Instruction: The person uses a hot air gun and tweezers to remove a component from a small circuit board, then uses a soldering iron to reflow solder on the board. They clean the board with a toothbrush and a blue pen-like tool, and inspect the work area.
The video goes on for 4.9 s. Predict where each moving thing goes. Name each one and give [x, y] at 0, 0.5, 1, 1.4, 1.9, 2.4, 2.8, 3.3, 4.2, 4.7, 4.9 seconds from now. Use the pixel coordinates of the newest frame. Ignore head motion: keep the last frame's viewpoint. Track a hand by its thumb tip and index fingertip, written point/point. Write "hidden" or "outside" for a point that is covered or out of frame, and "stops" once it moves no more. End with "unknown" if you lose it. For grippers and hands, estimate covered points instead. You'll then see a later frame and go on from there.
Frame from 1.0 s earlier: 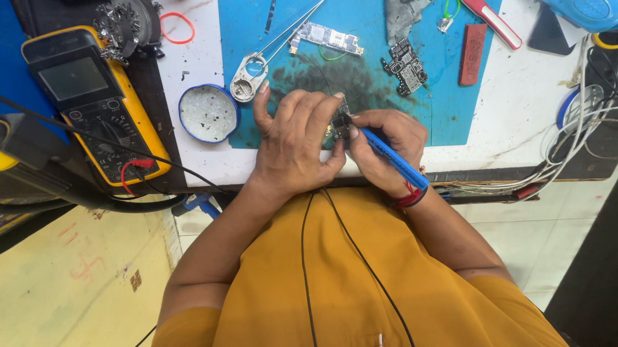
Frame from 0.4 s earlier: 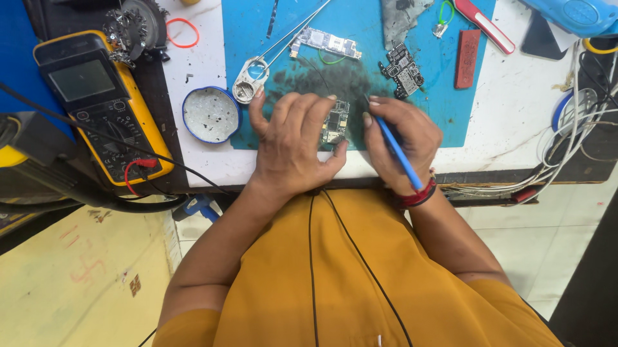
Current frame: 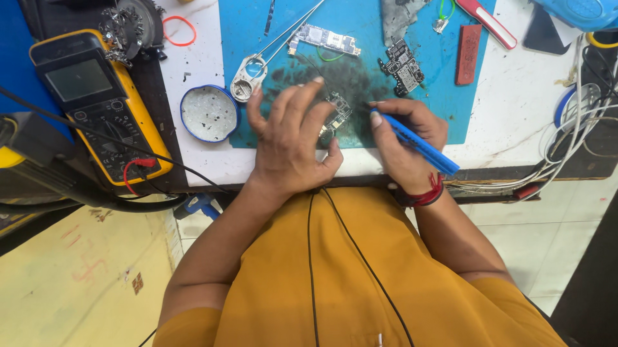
blue pen-like tool: [413, 141] [389, 143] [385, 143] [384, 144] [384, 143] [384, 144] [386, 146] [385, 145] [407, 151] [412, 60] [410, 64]
left hand: [334, 138]/[328, 108] [337, 138]/[324, 120] [333, 137]/[323, 119] [333, 136]/[324, 119] [333, 136]/[323, 119] [333, 136]/[323, 119] [333, 135]/[324, 118] [332, 135]/[323, 119] [335, 136]/[323, 122] stops
right hand: [373, 115]/[376, 107] [351, 122]/[353, 113] [348, 125]/[350, 115] [349, 126]/[350, 116] [348, 125]/[350, 116] [348, 126]/[349, 115] [348, 126]/[350, 116] [348, 125]/[350, 115] [365, 118]/[370, 125] [386, 68]/[396, 61] [344, 76]/[340, 58]

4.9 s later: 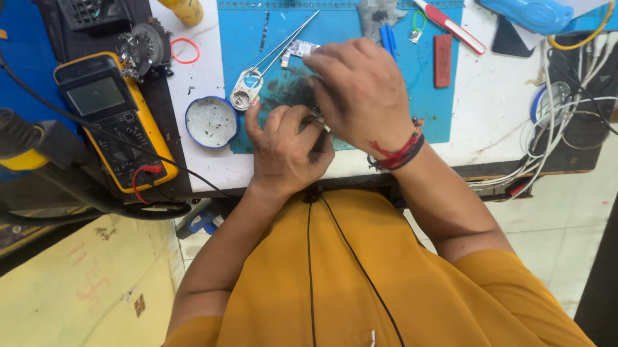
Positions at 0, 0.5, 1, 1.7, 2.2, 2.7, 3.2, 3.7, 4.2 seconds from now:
red and white toothbrush: [449, 25] [436, 9] [365, 134] [344, 126] [349, 133] [368, 101] [382, 117] [367, 125] [365, 136]
right hand: [333, 79]/[328, 62] [443, 22]/[441, 8] [374, 153]/[358, 129] [370, 160]/[347, 126] [368, 157]/[345, 123] [377, 123]/[367, 98] [387, 125]/[380, 112] [377, 135]/[360, 122] [381, 136]/[358, 127]

